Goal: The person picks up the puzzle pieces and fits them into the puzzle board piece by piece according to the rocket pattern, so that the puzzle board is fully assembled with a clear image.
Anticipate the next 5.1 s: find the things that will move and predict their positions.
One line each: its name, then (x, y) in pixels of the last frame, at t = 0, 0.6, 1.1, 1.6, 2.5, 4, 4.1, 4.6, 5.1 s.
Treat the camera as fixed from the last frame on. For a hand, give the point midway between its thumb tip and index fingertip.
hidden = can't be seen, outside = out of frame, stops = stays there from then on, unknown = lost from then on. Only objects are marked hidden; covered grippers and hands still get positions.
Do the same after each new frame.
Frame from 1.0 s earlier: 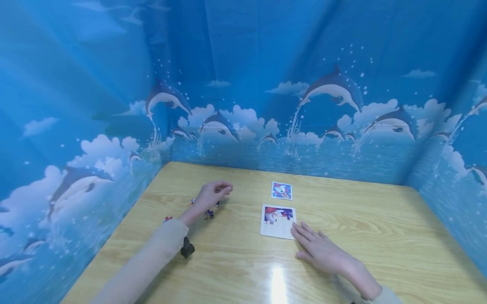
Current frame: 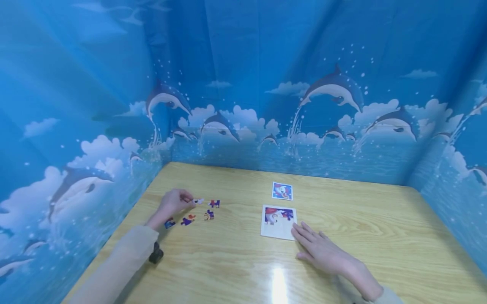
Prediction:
white puzzle piece with dark spot: (198, 202) (202, 200) (222, 195) (245, 195) (271, 203) (278, 219) stops
left hand: (192, 203) (196, 197) (217, 193) (242, 191) (271, 201) (279, 216) (278, 217) (276, 206) (252, 184)

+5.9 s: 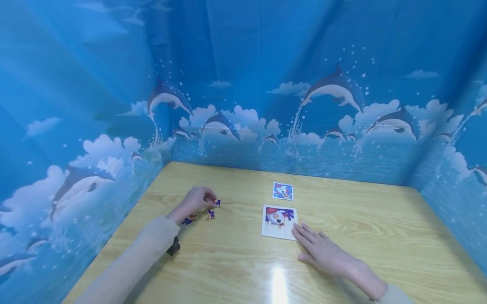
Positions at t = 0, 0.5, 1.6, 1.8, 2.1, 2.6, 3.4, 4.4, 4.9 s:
purple and red puzzle piece: (216, 203) (218, 199) (284, 205) (288, 211) (290, 221) stops
left hand: (215, 203) (216, 198) (282, 204) (287, 211) (290, 218) (288, 219) (290, 216) (267, 190) (226, 181)

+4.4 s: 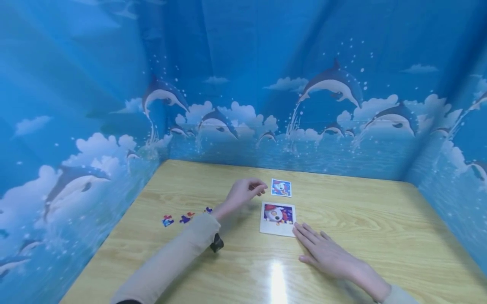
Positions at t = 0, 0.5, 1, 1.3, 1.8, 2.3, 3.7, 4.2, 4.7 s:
blue puzzle piece with red tab: (167, 220) (167, 220) (167, 220) (167, 220) (167, 222) (168, 222) (249, 203) (267, 221) (267, 224)
left hand: (265, 188) (224, 179) (184, 196) (169, 214) (165, 220) (167, 219) (247, 197) (266, 215) (267, 221)

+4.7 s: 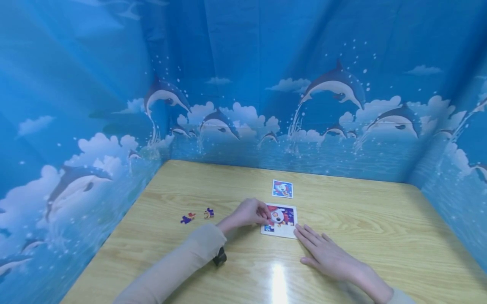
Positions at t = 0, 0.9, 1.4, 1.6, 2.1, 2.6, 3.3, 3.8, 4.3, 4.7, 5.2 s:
purple and orange puzzle piece: (188, 218) (188, 218) (188, 218) (188, 218) (188, 218) (187, 218) (193, 210) (213, 201) (243, 199) (269, 208) (280, 226)
left hand: (269, 223) (270, 215) (262, 206) (250, 198) (207, 192) (185, 218) (191, 208) (211, 198) (242, 195) (266, 204) (279, 222)

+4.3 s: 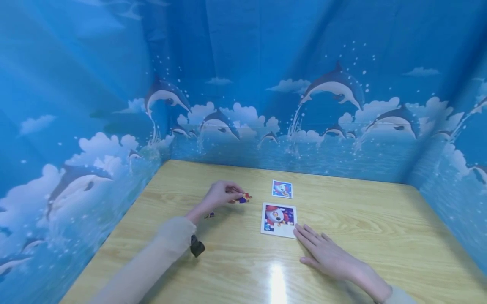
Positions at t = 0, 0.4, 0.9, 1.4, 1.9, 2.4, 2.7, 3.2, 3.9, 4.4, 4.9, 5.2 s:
purple and orange puzzle piece: (243, 198) (269, 208) (280, 226) stops
purple and yellow puzzle piece: (210, 215) (210, 215) (210, 215) (210, 215) (210, 215) (210, 215) (210, 215) (210, 215) (209, 212) (221, 210) (245, 204) (261, 208)
left hand: (242, 195) (266, 204) (279, 222) (278, 225) (278, 217) (257, 192) (233, 188) (209, 204) (209, 213) (221, 203) (246, 198) (263, 202)

